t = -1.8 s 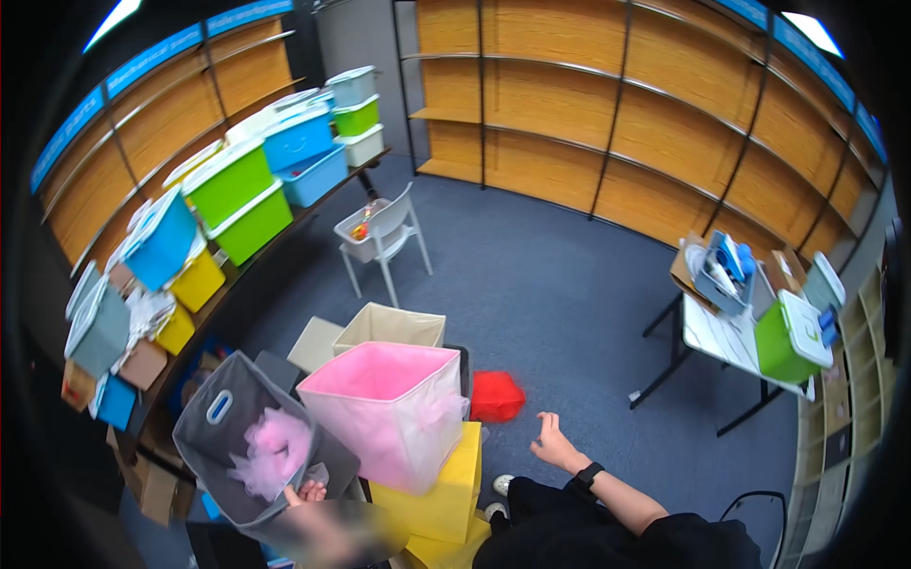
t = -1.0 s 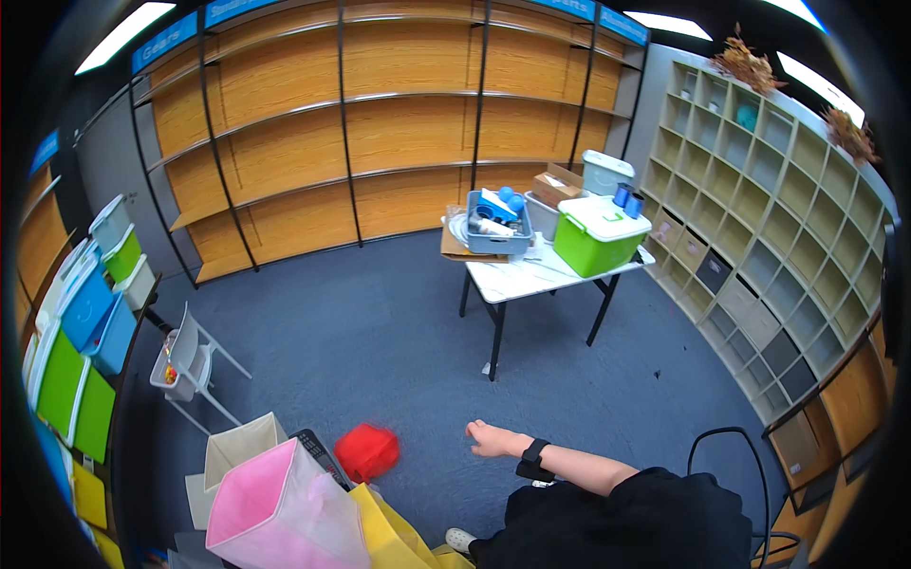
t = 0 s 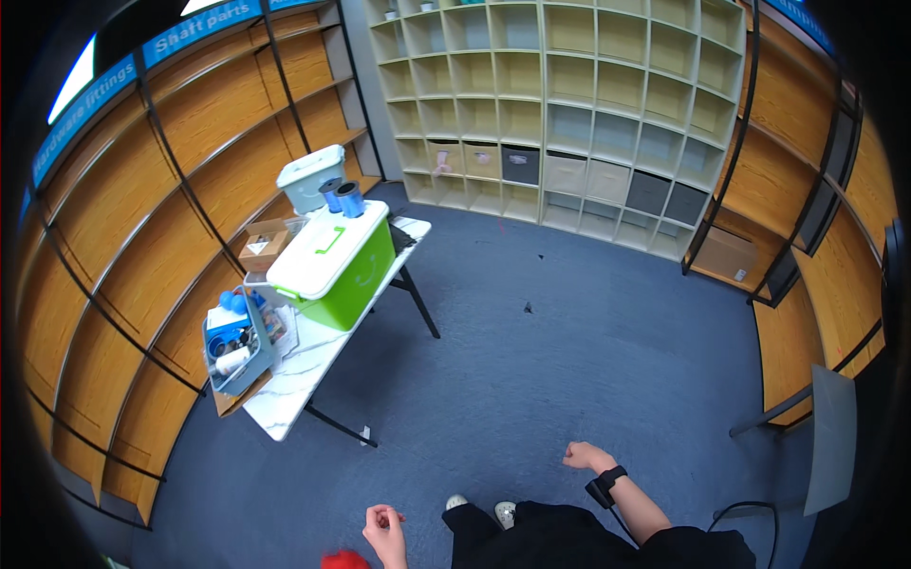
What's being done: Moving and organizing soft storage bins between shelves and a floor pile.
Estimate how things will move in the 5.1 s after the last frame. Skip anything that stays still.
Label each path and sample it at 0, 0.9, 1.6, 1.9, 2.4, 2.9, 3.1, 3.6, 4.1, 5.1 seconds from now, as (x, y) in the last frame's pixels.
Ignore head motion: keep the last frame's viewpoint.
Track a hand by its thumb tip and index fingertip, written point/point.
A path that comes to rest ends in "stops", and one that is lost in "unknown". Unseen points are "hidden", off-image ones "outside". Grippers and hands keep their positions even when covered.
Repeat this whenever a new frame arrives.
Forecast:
left hand: (388, 510)/(389, 512) (371, 365)/(374, 366) (430, 261)/(432, 263) (445, 242)/(447, 244) (435, 192)/(437, 194) (435, 185)/(436, 188) (441, 171)/(442, 174) (452, 155)/(452, 158) (444, 149)/(441, 147) (440, 169)/(440, 170)
right hand: (564, 461)/(570, 455) (547, 387)/(555, 388) (552, 289)/(558, 292) (533, 255)/(539, 260) (528, 201)/(535, 205) (528, 203)/(534, 207) (520, 185)/(525, 188) (501, 153)/(503, 155) (488, 157)/(492, 156) (480, 171)/(482, 171)

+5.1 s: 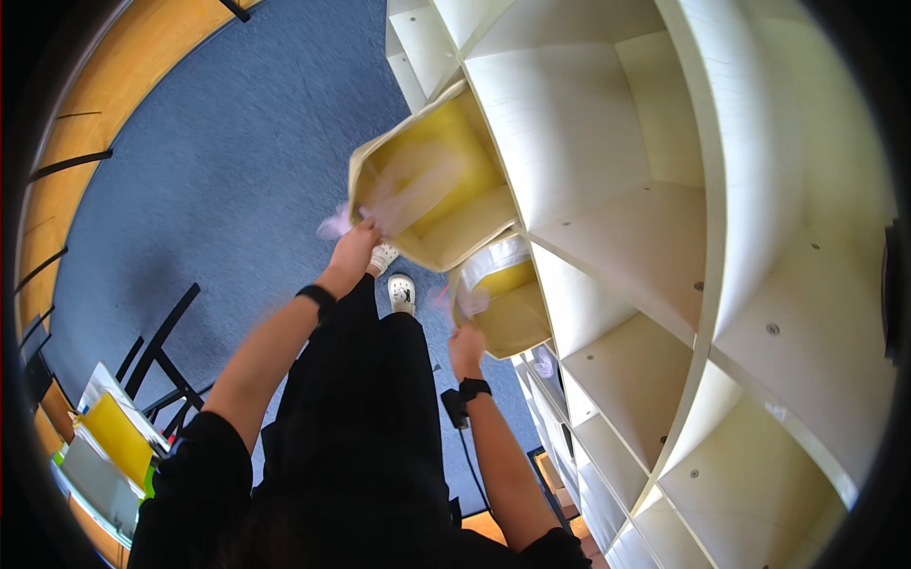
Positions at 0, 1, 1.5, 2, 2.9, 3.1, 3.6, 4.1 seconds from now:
tan fabric bin with long pink ribbon: (430, 181) (280, 441) (351, 490) (397, 525) (409, 516) (401, 515) (384, 520) (339, 531)
tan fabric bin with small pink bow: (501, 299) (444, 349) (426, 380) (360, 461) (280, 490) (278, 485) (264, 498) (231, 506)
left hand: (374, 244)/(378, 242) (327, 479)/(325, 478) (409, 521)/(409, 520) (440, 526)/(436, 527) (435, 526)/(438, 528) (425, 524)/(427, 525) (400, 527)/(401, 529) (357, 541)/(358, 542)
right hand: (455, 333)/(458, 336) (468, 359)/(475, 365) (463, 365)/(469, 370) (373, 438)/(379, 438) (281, 468)/(286, 467) (276, 461)/(280, 462) (259, 477)/(262, 478) (224, 486)/(226, 485)

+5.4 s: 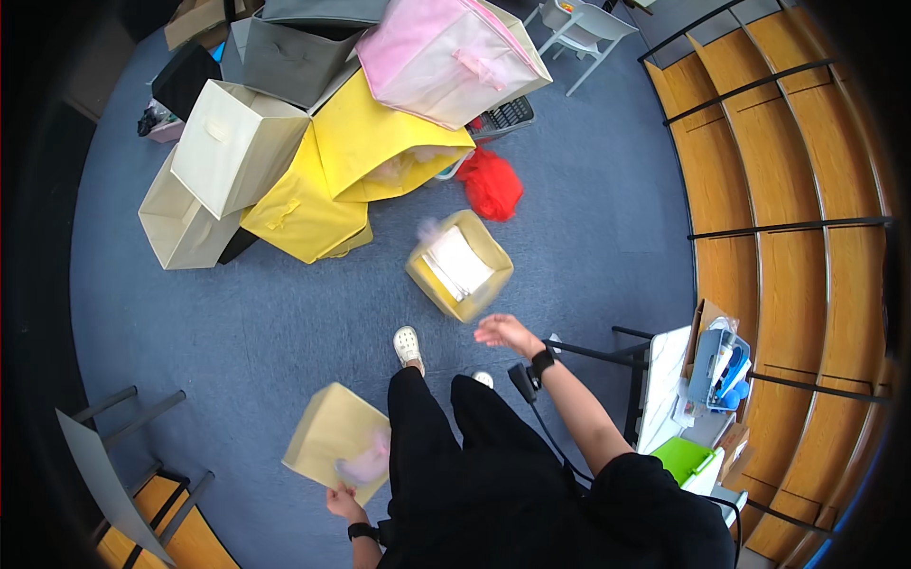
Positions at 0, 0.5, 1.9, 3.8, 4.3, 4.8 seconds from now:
tan fabric bin with long pink ribbon: (339, 442) (329, 305) (469, 253) stops
left hand: (338, 481)/(340, 485) (367, 365)/(368, 369) (364, 252)/(358, 251) (519, 468)/(514, 462) (532, 526)/(528, 521) (551, 527)/(546, 523)
right hand: (486, 323)/(481, 325) (477, 306)/(480, 308) (515, 313)/(505, 317) outside outside outside

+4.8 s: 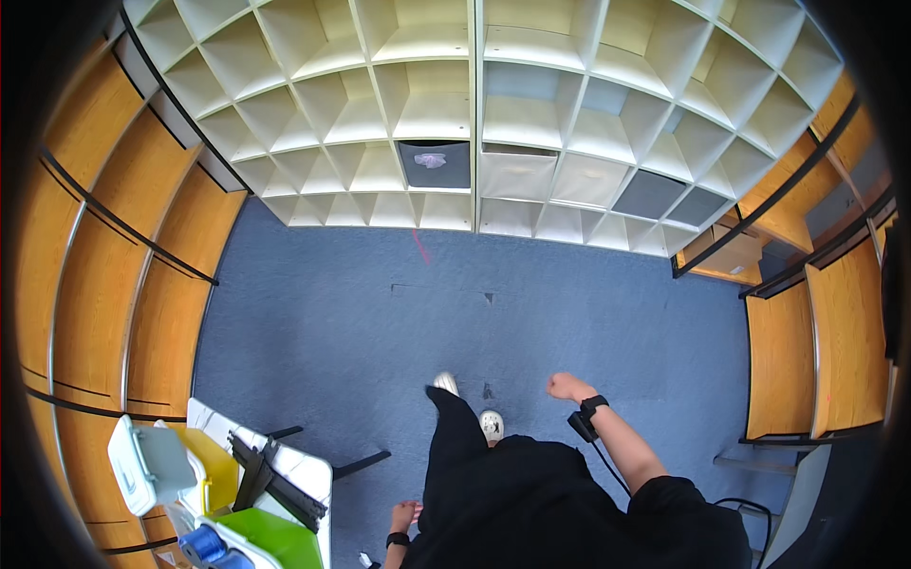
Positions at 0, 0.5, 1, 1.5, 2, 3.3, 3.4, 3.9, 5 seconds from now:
dark gray fabric bin with lilac bow: (434, 165) (434, 165) (434, 165) (434, 165) (432, 165) (361, 336) (368, 357) (423, 412) (592, 439)
cream fabric bin: (517, 175) (517, 175) (517, 175) (517, 175) (522, 178) (514, 202) (506, 226) (470, 232) (407, 353)
left hand: (412, 503)/(416, 503) (372, 388)/(372, 393) (417, 195)/(414, 195) (447, 161)/(438, 151) (434, 170)/(433, 167) (392, 337)/(389, 337) (383, 363)/(382, 365) (441, 415)/(445, 416) (606, 427)/(605, 430)
right hand: (549, 389)/(552, 388) (565, 337)/(566, 341) (552, 224)/(551, 235) (542, 166)/(536, 177) (544, 174)/(538, 178) (542, 220)/(545, 220) (540, 219)/(542, 217) (496, 226)/(497, 222) (412, 339)/(408, 341)

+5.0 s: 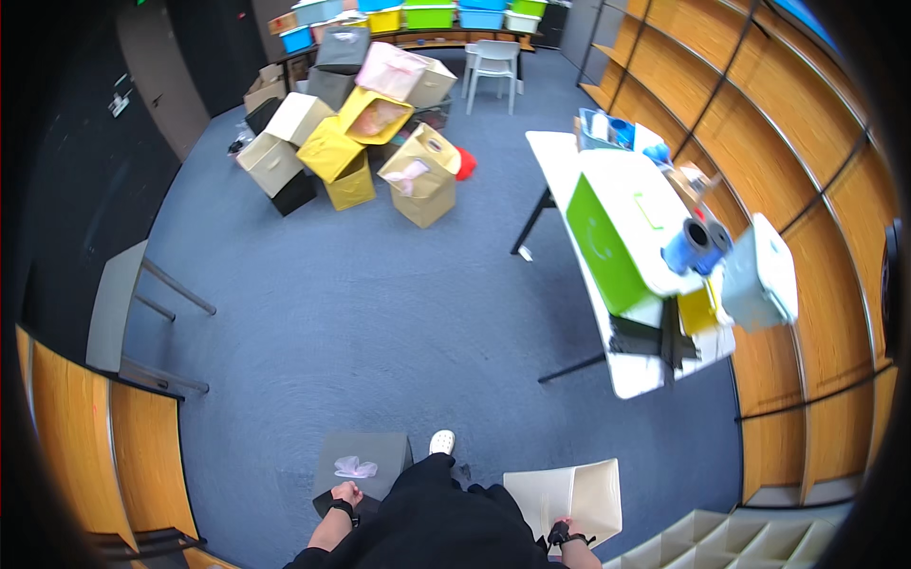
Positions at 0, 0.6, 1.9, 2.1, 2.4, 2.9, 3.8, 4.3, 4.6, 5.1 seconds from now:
dark gray fabric bin with lilac bow: (363, 471) (353, 432) (295, 306) (293, 299) (288, 277) (282, 214) (259, 50) (339, 38) stops
cream fabric bin: (565, 502) (526, 367) (338, 56) (318, 51) (314, 70) (326, 79) stops
left hand: (353, 485)/(354, 483) (339, 455)/(334, 454) (287, 311)/(287, 318) (287, 304)/(285, 311) (287, 275)/(285, 283) (268, 213)/(267, 219) (240, 40)/(242, 37) (330, 25)/(334, 20) (347, 30)/(352, 11) (323, 90)/(326, 89)
right hand: (565, 516)/(568, 514) (535, 388)/(538, 384) (373, 53)/(368, 59) (356, 42)/(353, 47) (338, 71)/(335, 71) (365, 88)/(359, 96) (382, 92)/(379, 94) (414, 109)/(411, 110) (407, 117)/(403, 117) (354, 135)/(352, 136)

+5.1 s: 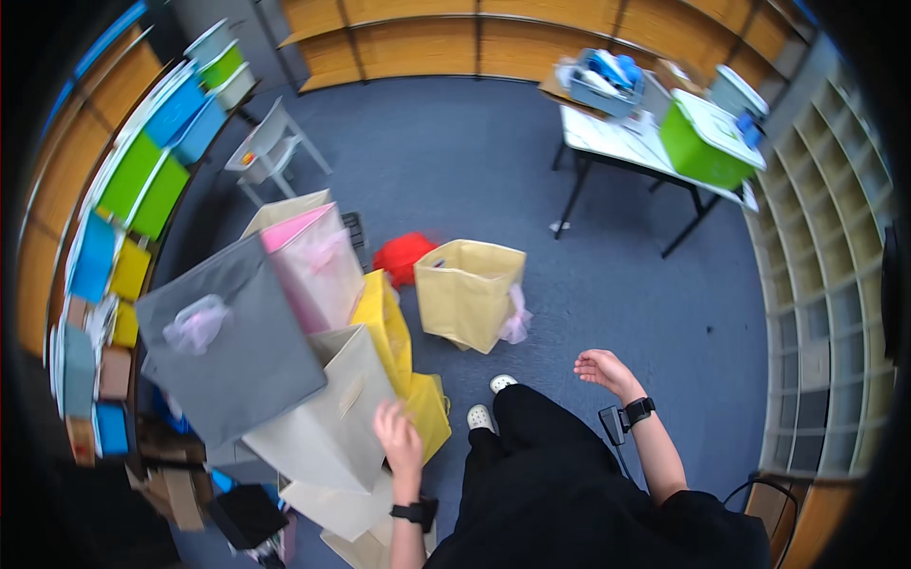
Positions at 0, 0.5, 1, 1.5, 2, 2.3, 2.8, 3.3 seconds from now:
left hand: (404, 426)/(411, 419) (435, 406)/(436, 402) (604, 381)/(602, 379) (624, 381)/(620, 385) (657, 361)/(652, 366) (713, 346)/(708, 349) (735, 367)/(731, 370) (754, 355)/(751, 360)
right hand: (586, 353)/(582, 358) (660, 424)/(654, 426) (697, 469)/(695, 470) (689, 511)/(685, 514) (727, 477)/(721, 480) (698, 497)/(692, 499) (713, 500)/(708, 502) (767, 461)/(764, 463)

